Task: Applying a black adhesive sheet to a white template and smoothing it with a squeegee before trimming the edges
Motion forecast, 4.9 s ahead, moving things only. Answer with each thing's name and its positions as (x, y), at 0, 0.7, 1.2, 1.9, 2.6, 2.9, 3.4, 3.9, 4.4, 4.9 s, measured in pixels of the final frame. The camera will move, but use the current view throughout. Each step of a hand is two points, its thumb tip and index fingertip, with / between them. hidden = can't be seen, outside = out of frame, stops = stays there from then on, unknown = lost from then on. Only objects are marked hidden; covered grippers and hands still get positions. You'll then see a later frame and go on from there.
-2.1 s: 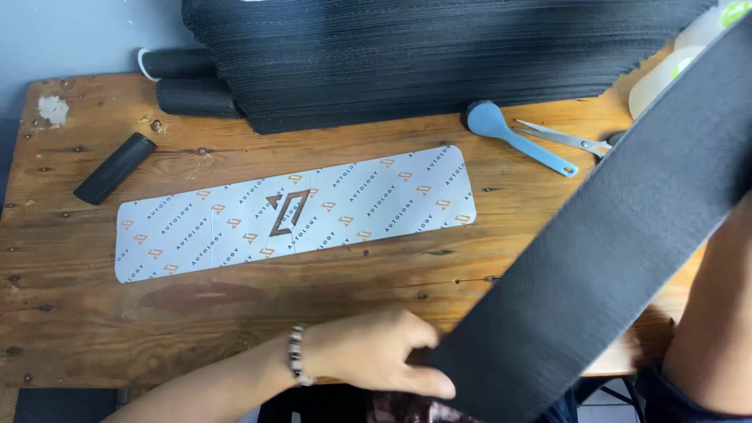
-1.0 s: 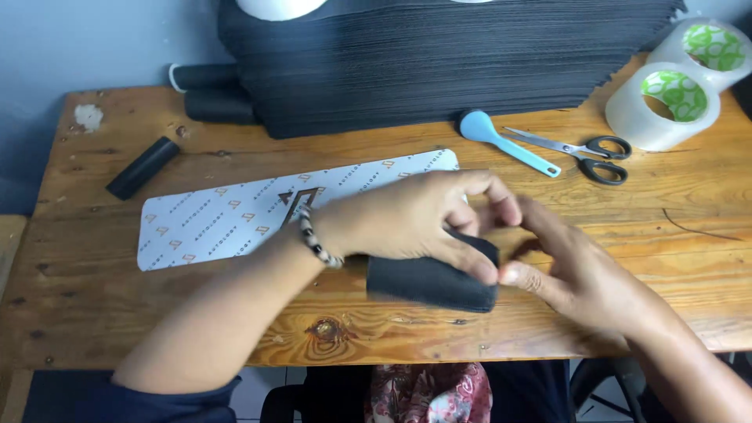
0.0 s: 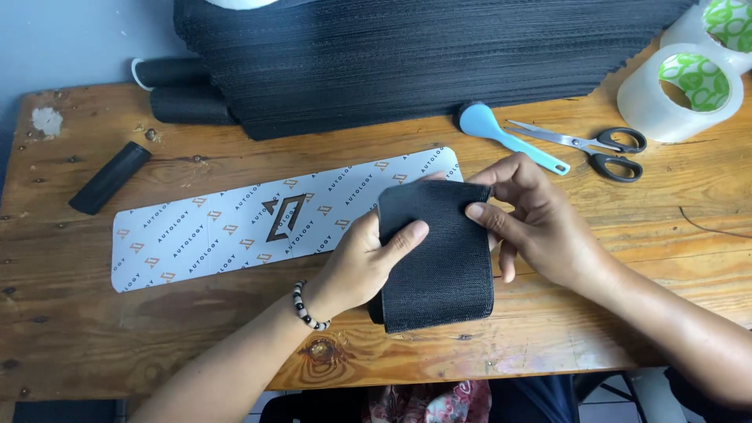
black textured sheet: (436, 258) (413, 239) (408, 242) (412, 248) (407, 253) (407, 255) stops
black-handled scissors: (584, 145) (580, 142) (582, 146) (509, 196) (472, 203) stops
left hand: (425, 225)/(439, 185) (392, 204)/(400, 209) (392, 203)/(373, 229) (397, 211)/(352, 242) (397, 202)/(404, 185) (400, 203)/(405, 188) (400, 206)/(407, 192) stops
right hand: (472, 211)/(479, 189) (617, 165)/(598, 140) (626, 158)/(620, 143) (502, 243)/(503, 214) (473, 251)/(493, 223) (477, 251)/(500, 223) (476, 250)/(501, 224) (477, 251)/(504, 222) stops

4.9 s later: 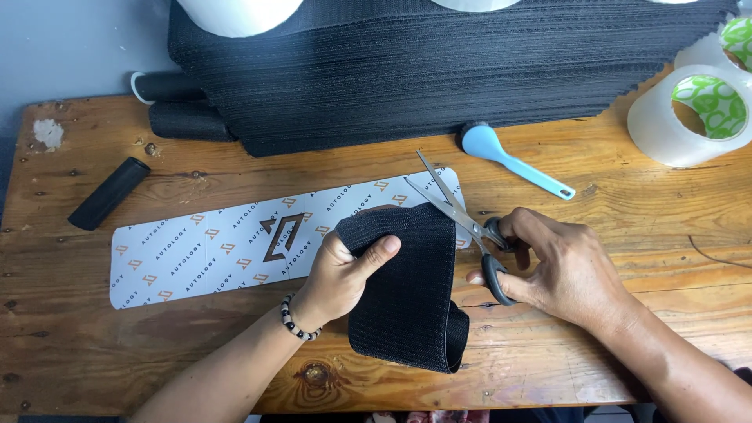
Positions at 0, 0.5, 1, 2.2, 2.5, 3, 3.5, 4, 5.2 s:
black textured sheet: (404, 291) (404, 291) (404, 291) (420, 289) (437, 290) (424, 321) (391, 335) (371, 326) (379, 334)
black-handled scissors: (474, 228) (472, 228) (471, 228) (523, 221) (500, 211) (470, 234) (447, 243) (455, 250) (443, 263)
left hand: (397, 240)/(405, 220) (396, 241)/(406, 219) (398, 239)/(409, 226) (415, 246)/(420, 217) (405, 271)/(409, 293) (410, 278)/(433, 242) (413, 265)/(415, 251) (393, 252)/(396, 232) (398, 253)/(401, 244)
right hand: (475, 281)/(507, 246) (474, 281)/(512, 253) (470, 280)/(514, 254) (460, 293)/(466, 229) (466, 261)/(478, 221) (447, 290)/(458, 241) (453, 282)/(453, 250) (470, 304)/(491, 263) (464, 310)/(484, 264)

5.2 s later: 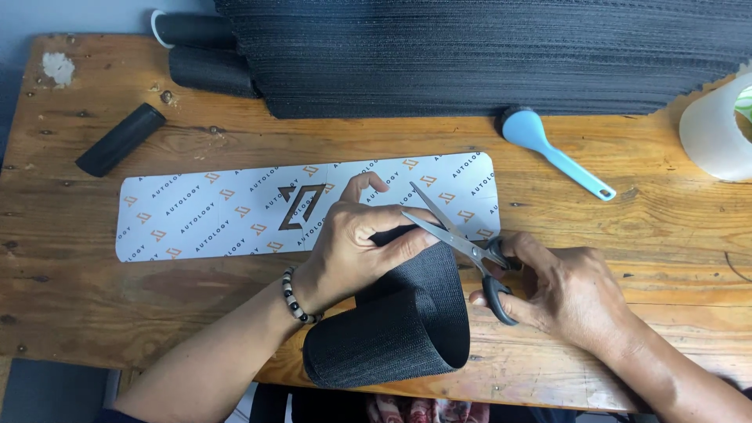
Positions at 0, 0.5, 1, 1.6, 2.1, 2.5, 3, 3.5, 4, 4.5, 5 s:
black textured sheet: (402, 317) (404, 318) (406, 322) (409, 324) (405, 319) (396, 315) (405, 290) (437, 306) (457, 292) (433, 346) (431, 342)
black-handled scissors: (474, 251) (473, 251) (473, 252) (472, 252) (545, 197) (674, 153) (645, 156) (668, 157) stops
left hand: (430, 236)/(434, 227) (432, 235)/(437, 228) (432, 238)/(438, 230) (433, 239)/(439, 229) (436, 237)/(439, 228) (430, 241)/(438, 235) (422, 212)/(420, 176) (416, 246)/(452, 234) (435, 229)/(444, 204) (469, 294)/(475, 283) (465, 281)/(483, 289)
right hand: (482, 301)/(509, 257) (483, 295)/(507, 258) (482, 297)/(509, 257) (483, 297)/(514, 260) (552, 237)/(558, 220) (683, 186)/(741, 149) (646, 171)/(668, 142) (484, 349)/(457, 271) (511, 352)/(494, 312) (468, 369)/(455, 330) (480, 352)/(482, 277)

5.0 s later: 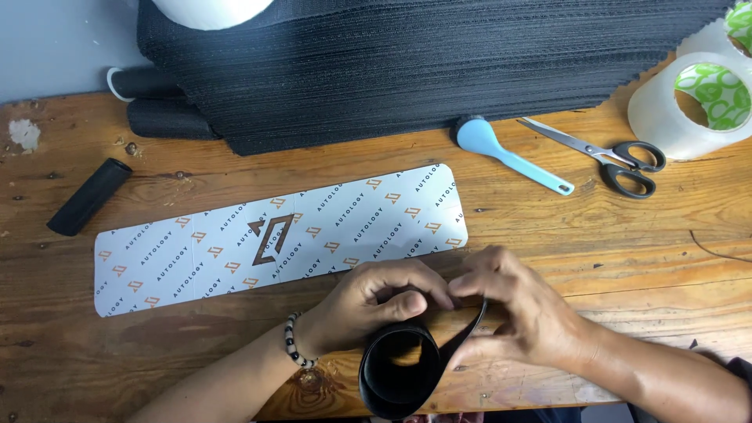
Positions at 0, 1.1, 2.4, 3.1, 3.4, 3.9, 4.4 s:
black textured sheet: (405, 364) (454, 217) (474, 204) (476, 187) (483, 187) (457, 189) (417, 185)
left hand: (423, 303)/(448, 305) (326, 239)/(362, 204) (333, 236)/(364, 205) (317, 218)/(340, 182) (296, 211)/(329, 182) (251, 225)/(245, 165) (193, 204)/(178, 170)
right hand: (461, 366)/(453, 290) (552, 178)/(616, 133) (588, 152)/(651, 102) (610, 139)/(677, 93) (635, 137)/(695, 83) (677, 160)/(699, 76) (638, 179)/(658, 148)

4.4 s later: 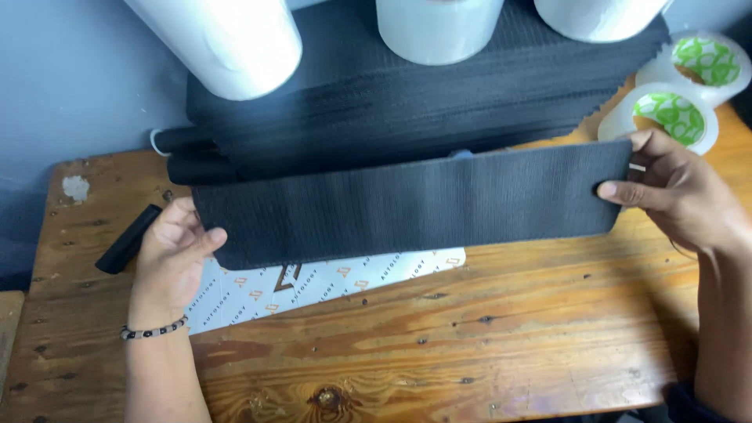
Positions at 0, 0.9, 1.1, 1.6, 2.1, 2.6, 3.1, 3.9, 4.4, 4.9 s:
black textured sheet: (414, 207) (410, 211) (413, 211) (395, 221) (374, 228) (275, 267) (380, 266) (348, 274) (371, 273) (370, 265)
white printed template card: (294, 282) (294, 282) (294, 282) (294, 282) (294, 282) (294, 306) (388, 306) (250, 341) (236, 293) (236, 284)
left hand: (222, 235)/(209, 206) (209, 227)/(199, 218) (213, 235)/(205, 226) (218, 247)/(209, 246) (207, 242)/(211, 214) (119, 270)/(114, 258) (227, 280)/(223, 268) (461, 301)/(473, 244) (456, 292)/(472, 239) (455, 289)/(466, 233)
right hand: (607, 191)/(620, 163) (613, 177)/(633, 168) (616, 178)/(631, 171) (579, 183)/(575, 177) (561, 185)/(561, 177) (432, 225)/(425, 208) (531, 223)/(524, 209) (497, 231)/(482, 213) (502, 247)/(490, 212) (498, 244)/(487, 211)

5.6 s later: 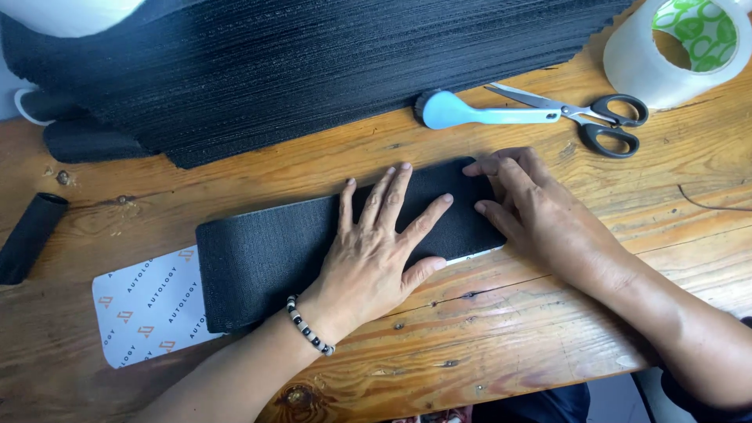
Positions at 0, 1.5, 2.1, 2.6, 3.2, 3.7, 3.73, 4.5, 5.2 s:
black textured sheet: (347, 243) (328, 232) stops
white printed template card: (153, 305) (137, 281) stops
light blue brush: (483, 115) (465, 201) (436, 215) (463, 134) (465, 139) (472, 205) (471, 209) (478, 136) (468, 136)
left hand: (443, 262)/(450, 196) (414, 250)/(404, 186) (417, 253)/(392, 165) (417, 253)/(396, 172) (419, 253)/(391, 164) stops
right hand: (484, 208)/(469, 169) (494, 199)/(470, 186) (457, 223)/(438, 208) (491, 148)/(472, 125) (511, 138)/(477, 124) (489, 175)/(476, 195) (490, 172)/(477, 189) (513, 119)/(490, 131) (500, 127)/(480, 133)

